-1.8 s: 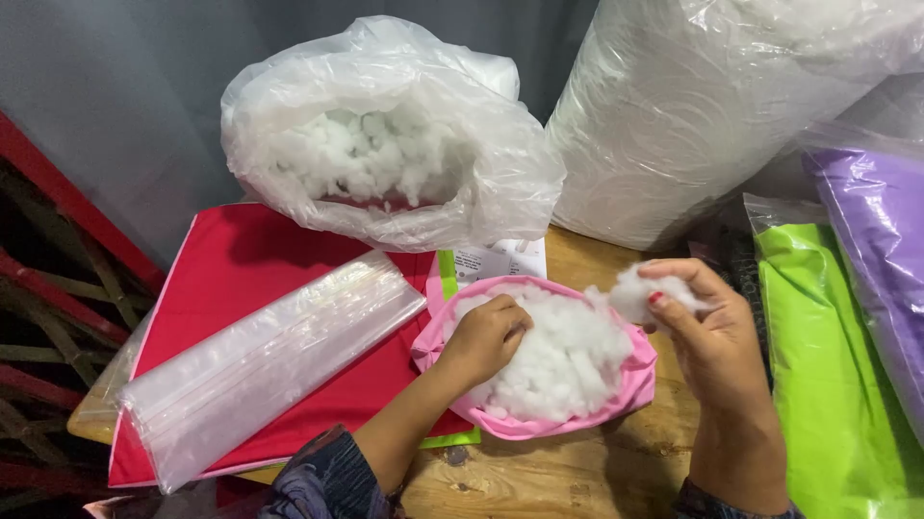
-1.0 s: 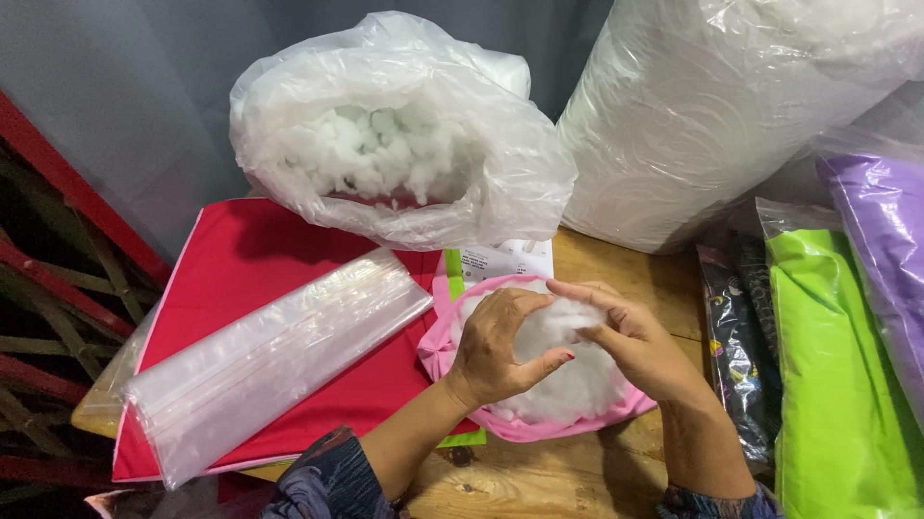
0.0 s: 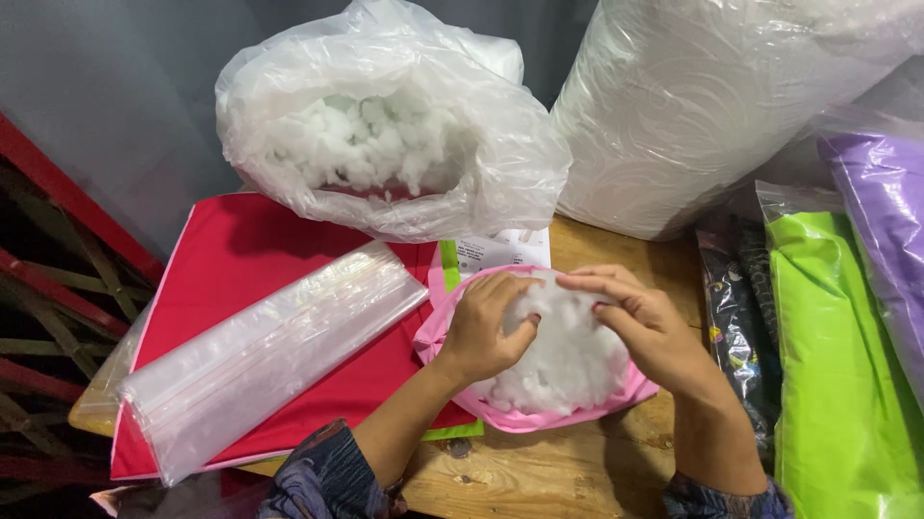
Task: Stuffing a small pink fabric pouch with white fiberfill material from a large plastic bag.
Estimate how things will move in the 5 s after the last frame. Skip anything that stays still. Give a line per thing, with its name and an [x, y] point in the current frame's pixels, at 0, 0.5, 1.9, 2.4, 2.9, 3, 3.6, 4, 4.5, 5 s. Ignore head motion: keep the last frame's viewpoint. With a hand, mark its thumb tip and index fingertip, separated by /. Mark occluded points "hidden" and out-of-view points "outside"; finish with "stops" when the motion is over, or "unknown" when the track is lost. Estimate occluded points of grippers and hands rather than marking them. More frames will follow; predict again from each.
small white fiberfill tuft: [563, 303] [544, 309] hidden hidden hidden hidden hidden hidden hidden hidden
left hand: [537, 316]/[542, 288] [550, 320]/[546, 276] [530, 350]/[544, 332] [575, 339]/[584, 314] [531, 331]/[543, 308] [496, 324]/[509, 304] [415, 326]/[429, 320] [426, 324]/[435, 321] [480, 338]/[485, 304] [596, 365]/[605, 344]
right hand: [598, 311]/[561, 283] [552, 325]/[548, 275] [544, 352]/[540, 325] [583, 360]/[577, 337] [540, 323]/[533, 280] [519, 332]/[514, 290] [651, 346]/[646, 333] [500, 364]/[500, 311] [553, 363]/[537, 311] [646, 342]/[642, 330]

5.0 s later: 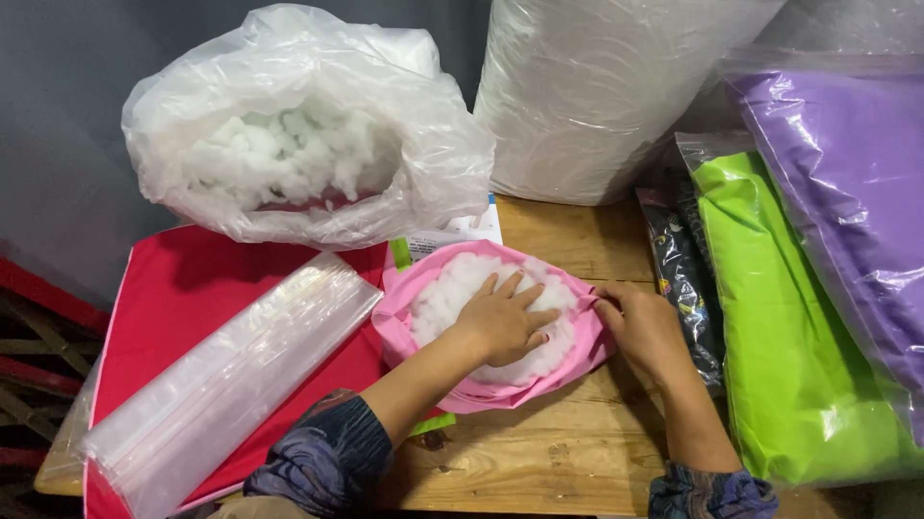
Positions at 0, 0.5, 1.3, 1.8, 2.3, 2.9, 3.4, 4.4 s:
left hand: [548, 336]/[556, 314] [536, 339]/[551, 310] [478, 291]/[485, 267] [486, 339]/[479, 328] [504, 408]/[481, 387] [492, 368]/[479, 381] [487, 382]/[474, 388] [401, 256]/[412, 235]
right hand: [595, 305]/[590, 294] [607, 281]/[603, 262] [533, 283]/[512, 259] [510, 327]/[490, 309] [566, 366]/[570, 365] [556, 364]/[544, 363] [533, 379]/[543, 382] [578, 219]/[572, 234]

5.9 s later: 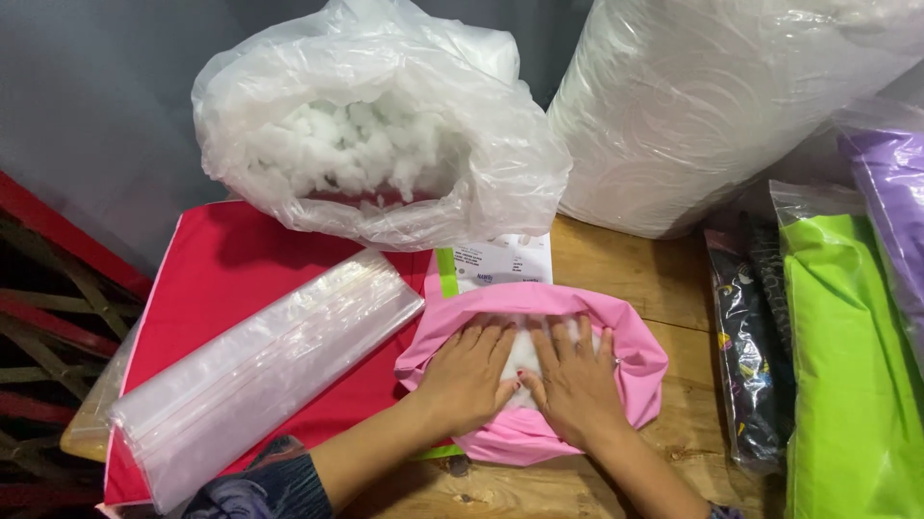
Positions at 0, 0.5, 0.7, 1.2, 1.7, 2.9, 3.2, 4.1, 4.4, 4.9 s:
handful of white fiberfill: hidden hidden hidden hidden hidden [389, 174] [420, 135] [533, 278] [530, 284] [516, 308]
left hand: [520, 381]/[512, 328] [538, 343]/[534, 287] [520, 337]/[512, 290] [491, 281]/[480, 223] [335, 181]/[315, 117] [384, 159]/[392, 146] [375, 121]/[400, 114] [549, 263]/[547, 231] [542, 314]/[541, 238] [535, 335]/[552, 269]
right hand: [522, 373]/[535, 328] [541, 342]/[546, 288] [523, 338]/[530, 292] [500, 282]/[495, 219] [375, 189]/[350, 139] [364, 216]/[372, 143] [401, 151]/[417, 120] [530, 308]/[537, 270] [529, 327]/[520, 287] [580, 339]/[570, 308]

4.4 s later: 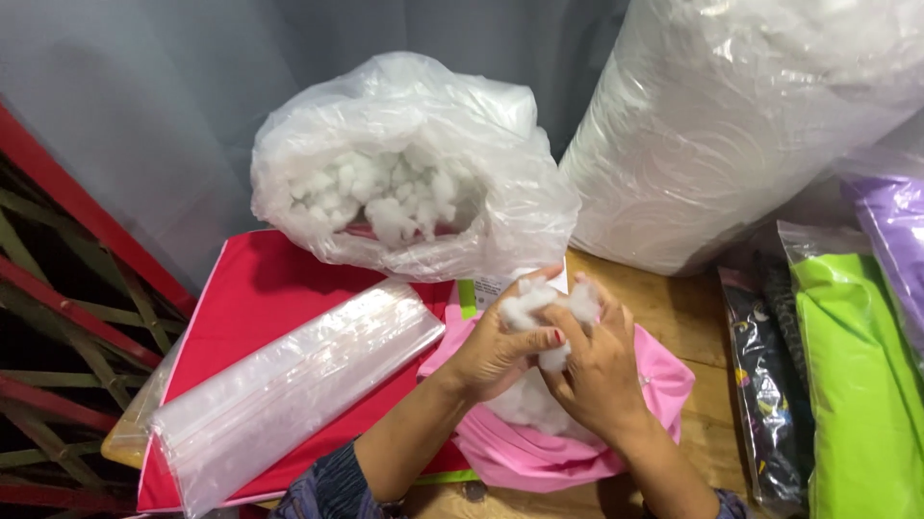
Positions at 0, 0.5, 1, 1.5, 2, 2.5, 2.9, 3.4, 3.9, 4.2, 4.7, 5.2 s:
handful of white fiberfill: [549, 310] [536, 331] [548, 359] [549, 341] [481, 321] [524, 358] [546, 338] [492, 312] [504, 319] [492, 328] [544, 334] [546, 354]
left hand: [560, 337]/[559, 268] [553, 356]/[569, 297] [573, 374]/[579, 331] [564, 360]/[554, 338] [497, 345]/[487, 306] [532, 372]/[525, 337] [555, 353]/[543, 320] [512, 327]/[499, 287] [513, 322]/[492, 301] [498, 345]/[484, 322] [551, 345]/[539, 318] [559, 366]/[541, 335]
right hand: [547, 351]/[540, 313] [596, 360]/[586, 331] [554, 381]/[542, 346] [641, 337]/[634, 326] [605, 380]/[587, 346] [556, 437]/[551, 408] [540, 393]/[548, 347] [566, 374]/[566, 331] [491, 406]/[492, 379] [471, 454]/[475, 440] [529, 377]/[532, 361] [556, 390]/[576, 366]

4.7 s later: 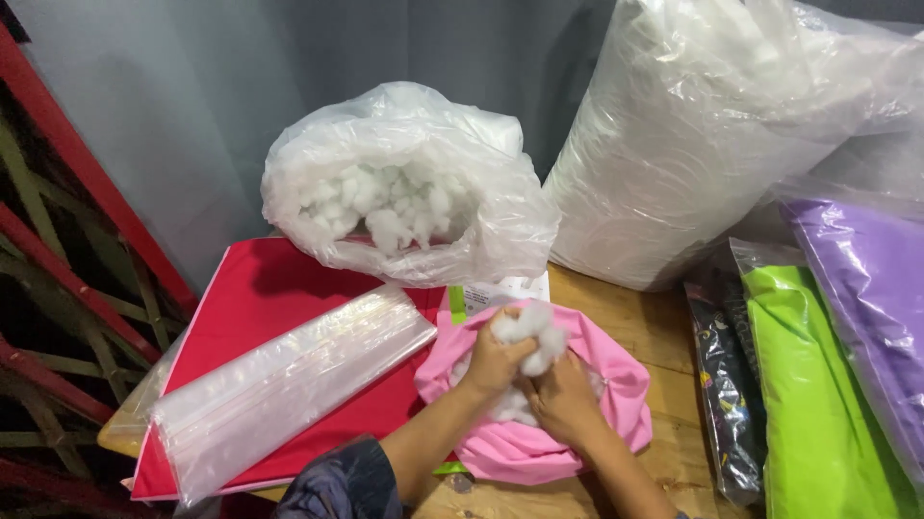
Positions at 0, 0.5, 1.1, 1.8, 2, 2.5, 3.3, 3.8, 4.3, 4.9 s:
handful of white fiberfill: [530, 333] [532, 344] [506, 314] [530, 340] [528, 336] [527, 343] [516, 338] [507, 323] [533, 341] [549, 361]
left hand: [536, 343]/[525, 318] [543, 356]/[527, 329] [517, 334]/[503, 302] [536, 351]/[531, 322] [533, 347]/[530, 320] [533, 353]/[526, 327] [538, 348]/[524, 332] [511, 331]/[526, 317] [536, 352]/[534, 337] [545, 364]/[542, 364]
right hand: [515, 370]/[518, 357] [540, 375]/[558, 351] [597, 349]/[595, 339] [551, 383]/[549, 363] [567, 374]/[568, 366] [578, 368]/[581, 362] [514, 402]/[529, 376] [623, 355]/[627, 353] [581, 369]/[581, 348] [602, 359]/[600, 373]

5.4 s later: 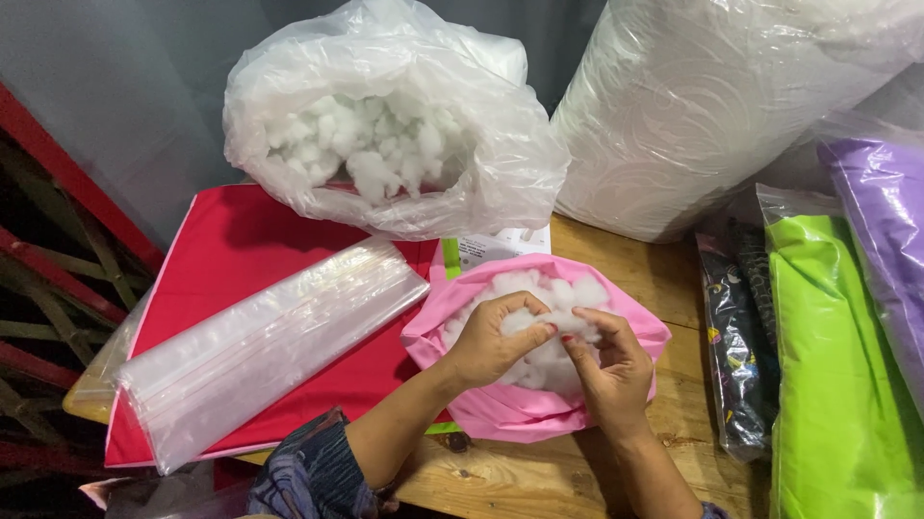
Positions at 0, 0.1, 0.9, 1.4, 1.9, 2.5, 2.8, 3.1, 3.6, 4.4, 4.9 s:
handful of white fiberfill: [549, 323] [548, 323] [490, 293] [516, 305] [550, 332] [532, 311] [541, 330] [518, 305] [533, 314] [613, 302] [570, 344]
left hand: [554, 328]/[549, 325] [554, 331]/[548, 327] [516, 286]/[503, 284] [534, 304]/[529, 291] [568, 353]/[563, 321] [527, 324]/[545, 271] [538, 352]/[559, 289] [535, 310]/[540, 302] [520, 342]/[545, 285] [525, 317]/[549, 293] [532, 343]/[555, 286]
right hand: [567, 339]/[581, 314] [576, 333]/[588, 311] [659, 311]/[683, 290] [556, 333]/[560, 302] [571, 344]/[583, 312] [577, 342]/[565, 316] [568, 343]/[574, 333] [623, 317]/[628, 317] [575, 345]/[589, 317] [639, 315]/[643, 317] [623, 351]/[602, 353]

